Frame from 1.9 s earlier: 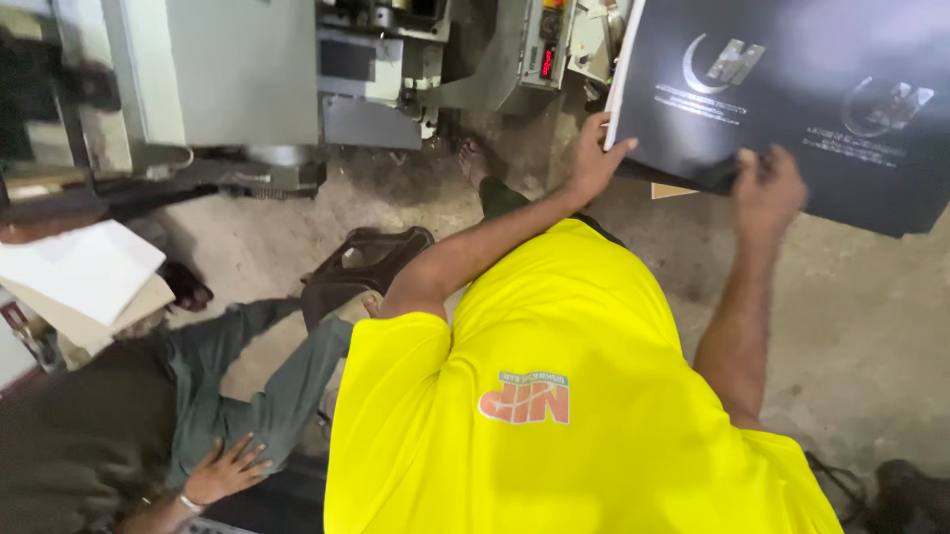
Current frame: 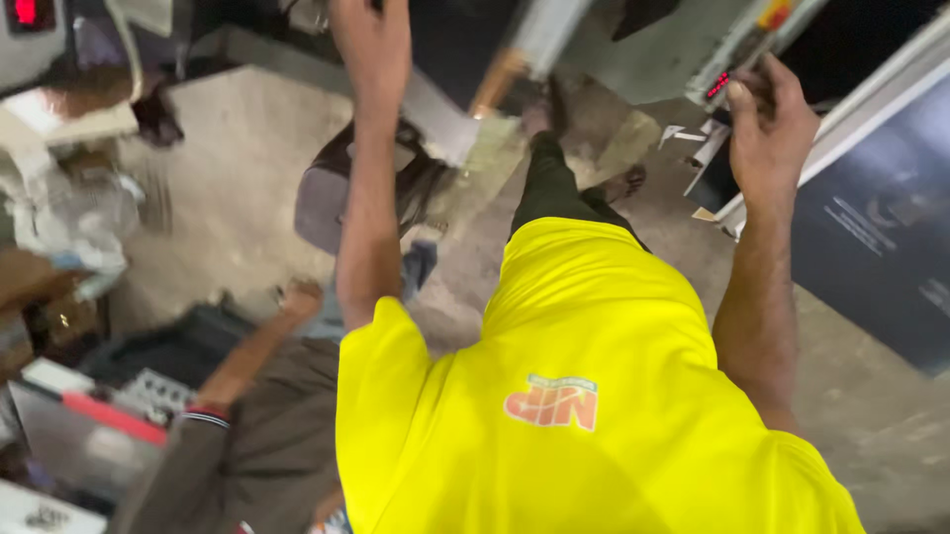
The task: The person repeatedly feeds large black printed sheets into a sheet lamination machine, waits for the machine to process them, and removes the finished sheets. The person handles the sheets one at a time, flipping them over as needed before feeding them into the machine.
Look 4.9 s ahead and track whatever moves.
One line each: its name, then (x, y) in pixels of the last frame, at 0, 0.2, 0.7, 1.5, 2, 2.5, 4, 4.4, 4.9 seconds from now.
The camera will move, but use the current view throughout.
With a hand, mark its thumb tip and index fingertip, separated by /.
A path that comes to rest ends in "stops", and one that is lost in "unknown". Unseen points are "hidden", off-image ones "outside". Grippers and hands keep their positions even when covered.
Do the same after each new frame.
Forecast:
large black printed sheet: (883, 230) (883, 230) (935, 214) (808, 46) outside outside hidden hidden hidden
large black printed sheet: hidden hidden hidden (900, 219) (900, 219) (900, 219) (918, 71) outside outside
left hand: outside (615, 67)/(626, 52) (736, 220)/(737, 174) outside outside outside (755, 60)/outside outside unknown
right hand: (742, 99)/(769, 70) (879, 207)/(926, 202) (838, 240)/(868, 253) (836, 228)/(849, 193) (712, 21)/outside (650, 14)/outside (870, 262)/(874, 243) (828, 68)/(877, 21) outside

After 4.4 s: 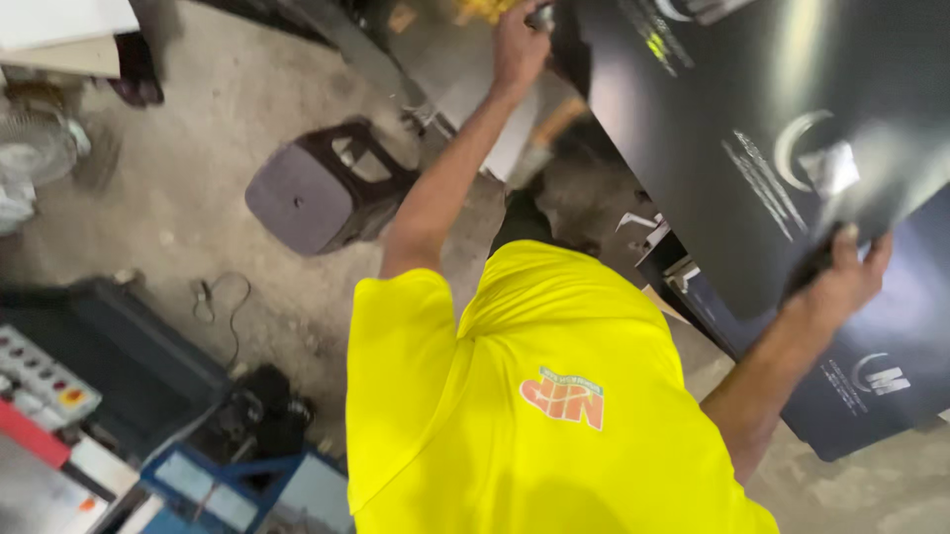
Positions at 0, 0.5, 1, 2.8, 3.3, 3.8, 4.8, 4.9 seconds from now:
large black printed sheet: (772, 111) (669, 95) hidden hidden hidden hidden hidden hidden
large black printed sheet: (876, 356) (876, 356) (876, 356) (792, 83) (648, 87) (512, 24) hidden hidden
large black printed sheet: hidden hidden hidden (866, 297) (866, 297) (866, 297) (915, 208) (922, 212)
right hand: (844, 223)/(880, 200) (742, 130)/(778, 113) (727, 149)/(764, 116) (880, 179)/(909, 168) (702, 93)/(727, 83) (726, 90)/(750, 64) (879, 343)/(922, 365) (892, 359)/(921, 377)

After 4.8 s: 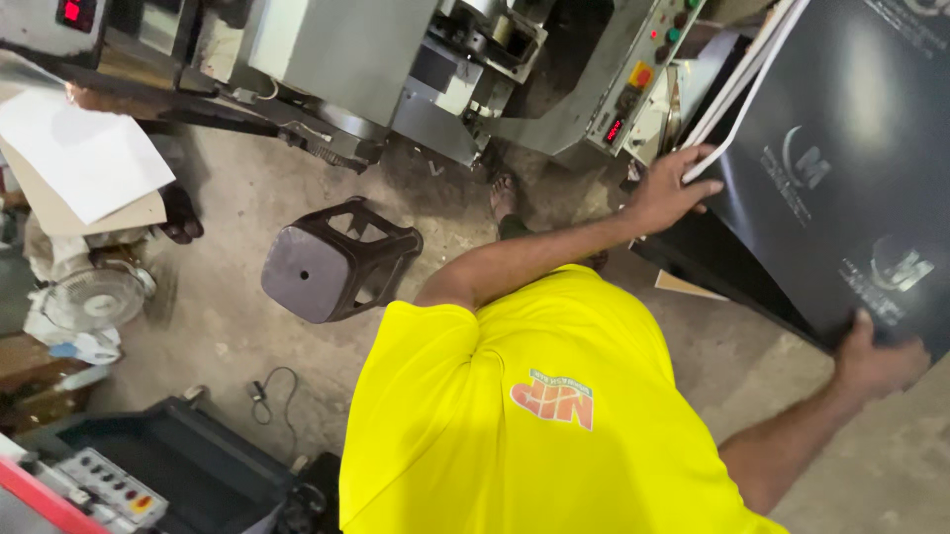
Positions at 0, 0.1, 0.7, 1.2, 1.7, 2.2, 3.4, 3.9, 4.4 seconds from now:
large black printed sheet: (846, 171) (850, 172) (656, 47) (579, 83) (432, 61) hidden hidden hidden hidden
large black printed sheet: (720, 260) (720, 260) (720, 260) (720, 260) (720, 260) (862, 182) outside outside hidden
left hand: (717, 186)/(719, 150) (717, 157)/(718, 115) (429, 19)/(422, 17) unknown
right hand: (857, 307)/(912, 319) (874, 320)/(918, 332) (761, 102)/(791, 79) (638, 71)/(661, 51) (629, 69)/(651, 37) (808, 269)/(846, 283) (752, 90)/(769, 68) (619, 65)/(647, 43) (607, 54)/(630, 28)

